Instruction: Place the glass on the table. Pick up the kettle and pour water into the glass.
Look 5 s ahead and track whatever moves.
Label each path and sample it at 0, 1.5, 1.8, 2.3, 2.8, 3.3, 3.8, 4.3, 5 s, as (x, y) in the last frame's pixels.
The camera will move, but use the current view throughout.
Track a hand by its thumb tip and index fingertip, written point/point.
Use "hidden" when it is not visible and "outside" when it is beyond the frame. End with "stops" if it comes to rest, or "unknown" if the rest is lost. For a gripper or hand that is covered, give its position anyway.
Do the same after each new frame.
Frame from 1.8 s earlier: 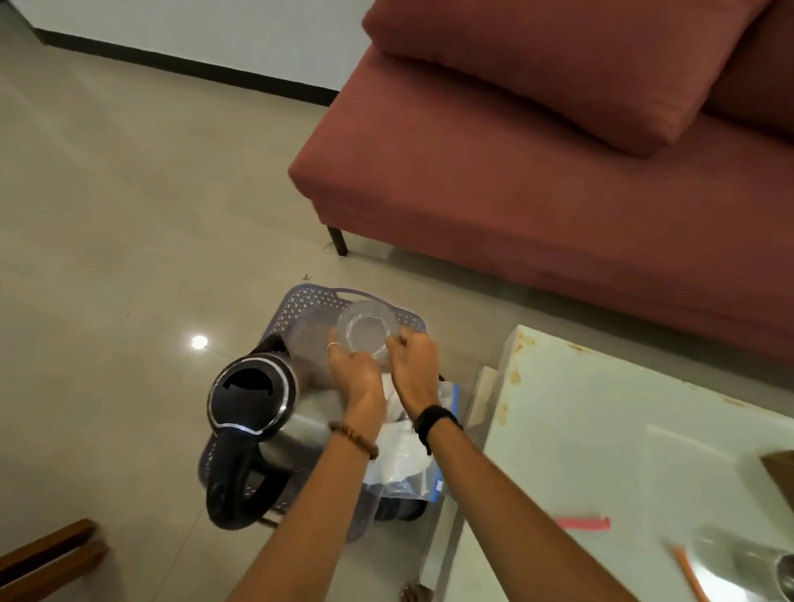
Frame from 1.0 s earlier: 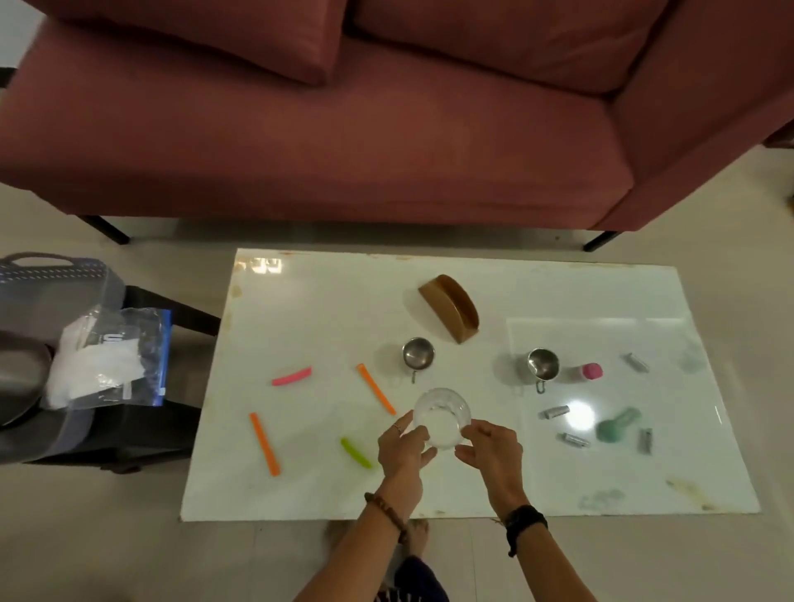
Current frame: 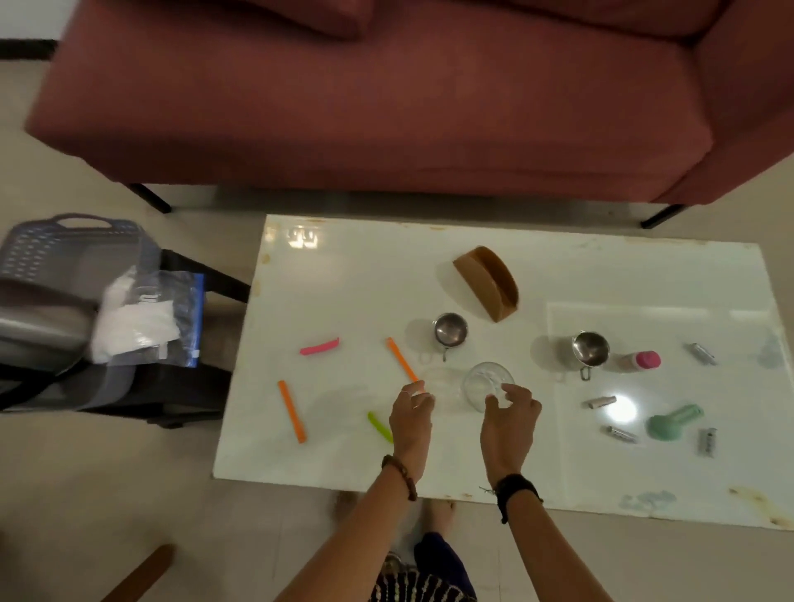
clear drinking glass: (488, 386) (497, 388) (497, 388) (485, 382) (474, 376) (477, 376) (478, 373) (477, 369) (477, 366)
steel kettle with black handle: (40, 338) (48, 319) (164, 347) (522, 441) (569, 469) (571, 472) (575, 468) stops
left hand: (431, 399)/(428, 384) outside (101, 416)/(59, 382) (435, 455)/(410, 401) (491, 417)/(472, 357) (488, 417)/(475, 359) stops
right hand: (493, 395)/(502, 386) outside outside/(18, 420) (553, 510)/(573, 527) (594, 479)/(612, 491) (584, 468)/(598, 477) (586, 468)/(602, 482) (592, 474)/(604, 484) (588, 472)/(612, 491)

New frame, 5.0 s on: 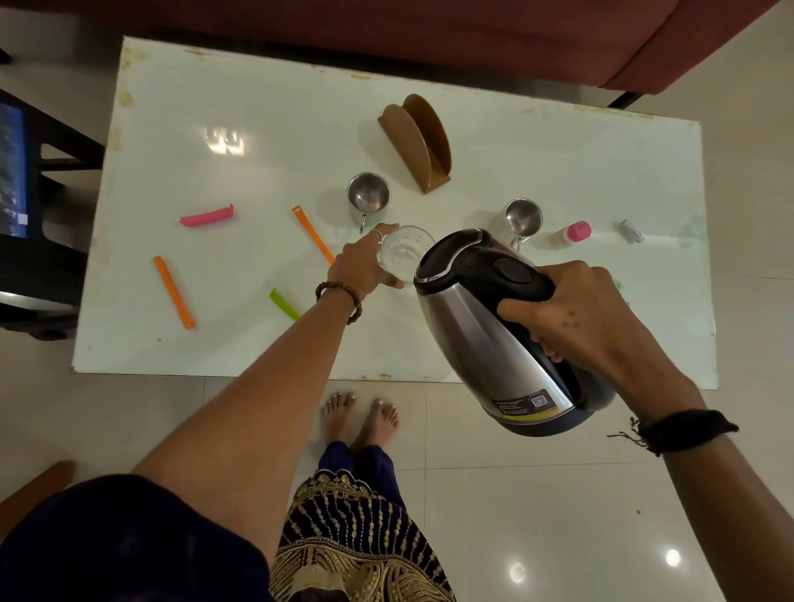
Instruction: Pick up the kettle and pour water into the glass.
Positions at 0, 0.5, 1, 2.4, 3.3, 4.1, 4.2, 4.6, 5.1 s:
steel kettle with black handle: (499, 330) (501, 325) (504, 323) (507, 315) (497, 309) (491, 313) (492, 314) (492, 318) (476, 315)
right hand: (503, 306)/(527, 323) (502, 297)/(521, 312) (502, 292)/(523, 305) (496, 286)/(511, 290) (484, 281)/(503, 287) (486, 287)/(506, 297) (485, 286)/(506, 299) (486, 290)/(507, 303) (492, 303)/(512, 321)

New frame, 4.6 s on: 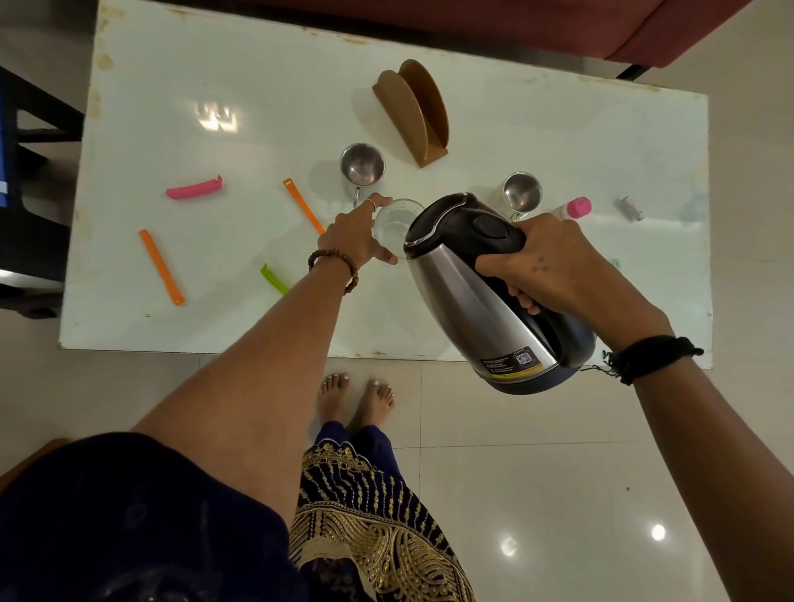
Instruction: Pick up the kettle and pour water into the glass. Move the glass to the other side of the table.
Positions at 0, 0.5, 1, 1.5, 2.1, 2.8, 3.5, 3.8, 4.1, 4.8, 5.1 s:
clear drinking glass: (396, 226) (393, 225) (412, 240) (412, 240) (412, 240) (412, 240) (412, 240) (412, 240) (399, 246) (511, 130) (528, 107)
steel kettle with black handle: (488, 292) (469, 288) (325, 243) outside outside outside stops
left hand: (399, 262)/(387, 203) (400, 258)/(387, 198) (201, 222)/(210, 217) outside outside outside (272, 252)/(265, 240) (379, 269)/(364, 210) (404, 266)/(401, 203) (523, 150)/(529, 66) (542, 118)/(527, 71)
right hand: (481, 263)/(503, 275) (488, 275)/(508, 294) (277, 270)/(295, 289) outside outside outside (341, 238)/(337, 205) (429, 259)/(444, 209) (394, 264)/(415, 209) (510, 146)/(541, 84) (533, 117)/(556, 65)

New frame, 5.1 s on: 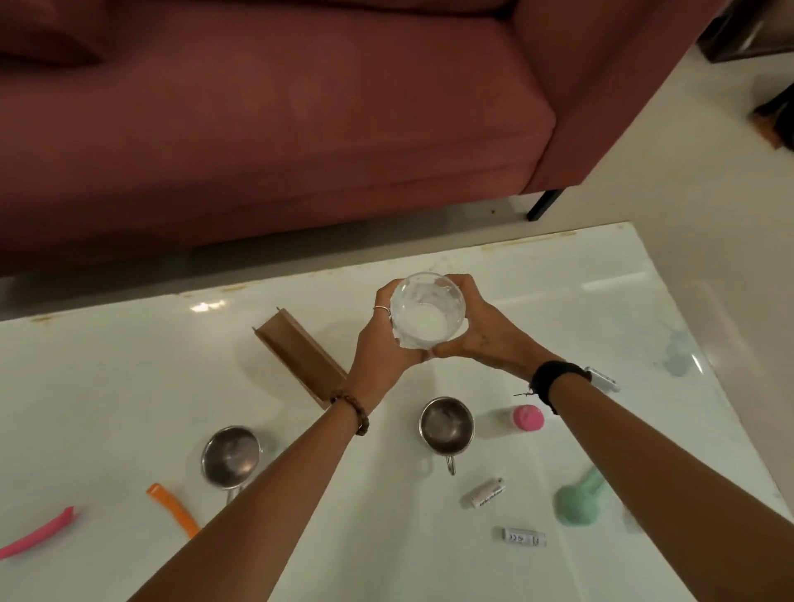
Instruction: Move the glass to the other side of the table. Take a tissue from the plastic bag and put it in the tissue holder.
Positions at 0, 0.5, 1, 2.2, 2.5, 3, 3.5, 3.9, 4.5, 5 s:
clear drinking glass: (428, 310) (418, 333) (424, 328) stops
left hand: (439, 335)/(407, 287) (437, 365)/(400, 306) (355, 408)/(363, 391) outside outside outside outside outside outside outside
right hand: (420, 351)/(432, 282) (414, 370)/(420, 306) (388, 410)/(359, 362) outside outside outside outside/(84, 558) outside outside outside

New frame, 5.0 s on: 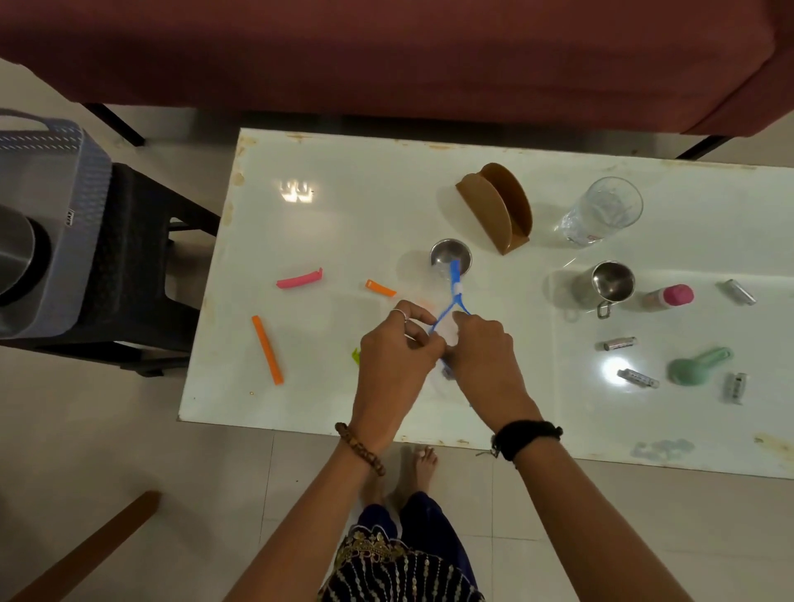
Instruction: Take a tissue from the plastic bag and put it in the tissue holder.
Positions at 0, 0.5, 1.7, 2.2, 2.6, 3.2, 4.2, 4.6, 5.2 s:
clear zip bag with blue seal: (444, 329) (446, 344) (383, 357) (381, 377) stops
white paper tissue: hidden (450, 355) (522, 330) (448, 309) (475, 294) (432, 299) (419, 296) (426, 299) (406, 307)
left hand: (438, 329)/(434, 320) (393, 337)/(384, 317) (327, 330)/(313, 321) (422, 273)/(469, 271) (429, 282)/(435, 267) (394, 279)/(442, 271) (339, 244)/(384, 239) (369, 254)/(407, 249) (389, 258)/(416, 235)
right hand: (447, 349)/(455, 350) (470, 365)/(474, 358) (534, 315)/(543, 318) (476, 320)/(475, 313) (474, 311)/(475, 302) (427, 307)/(433, 287) (464, 299)/(453, 273) (465, 295)/(458, 271) (448, 326)/(424, 293)

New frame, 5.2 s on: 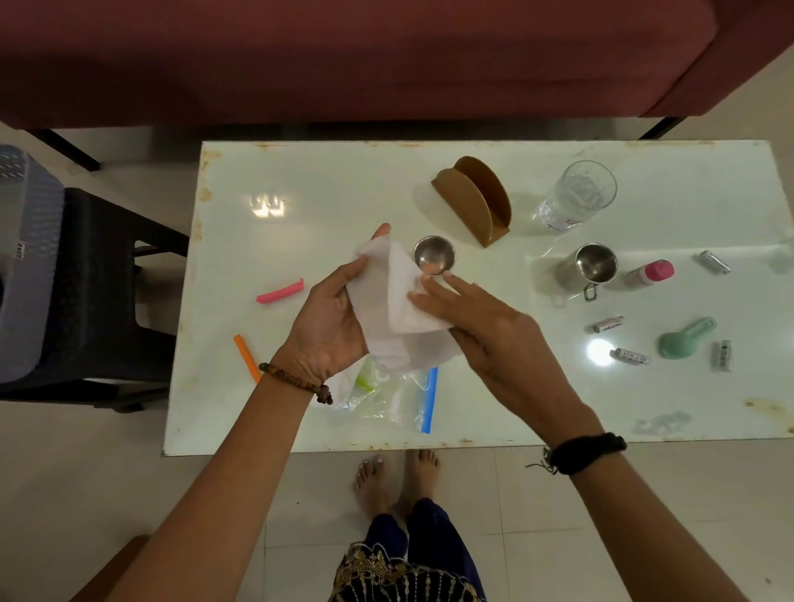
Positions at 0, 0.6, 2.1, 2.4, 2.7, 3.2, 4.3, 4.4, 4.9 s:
white paper tissue: (397, 308) (414, 289) (448, 299) (451, 290) (472, 282) (533, 210) (495, 201) (496, 203) (486, 200)
brown wooden tissue holder: (471, 200) (471, 200) (471, 200) (471, 200) (471, 200) (471, 200) (484, 186) stops
left hand: (374, 259)/(399, 233) (369, 272)/(378, 246) (415, 279)/(414, 259) (417, 280)/(418, 267) (423, 289)/(409, 283) (485, 216)/(476, 210) (485, 195)/(484, 195) (488, 193)/(487, 194) (489, 195)/(503, 190)
right hand: (443, 323)/(414, 292) (449, 322)/(448, 294) (489, 286)/(514, 261) (442, 317)/(444, 305) (498, 283)/(497, 273) (555, 191)/(544, 181) (530, 177)/(528, 165) (516, 178)/(518, 169) (502, 177)/(501, 181)

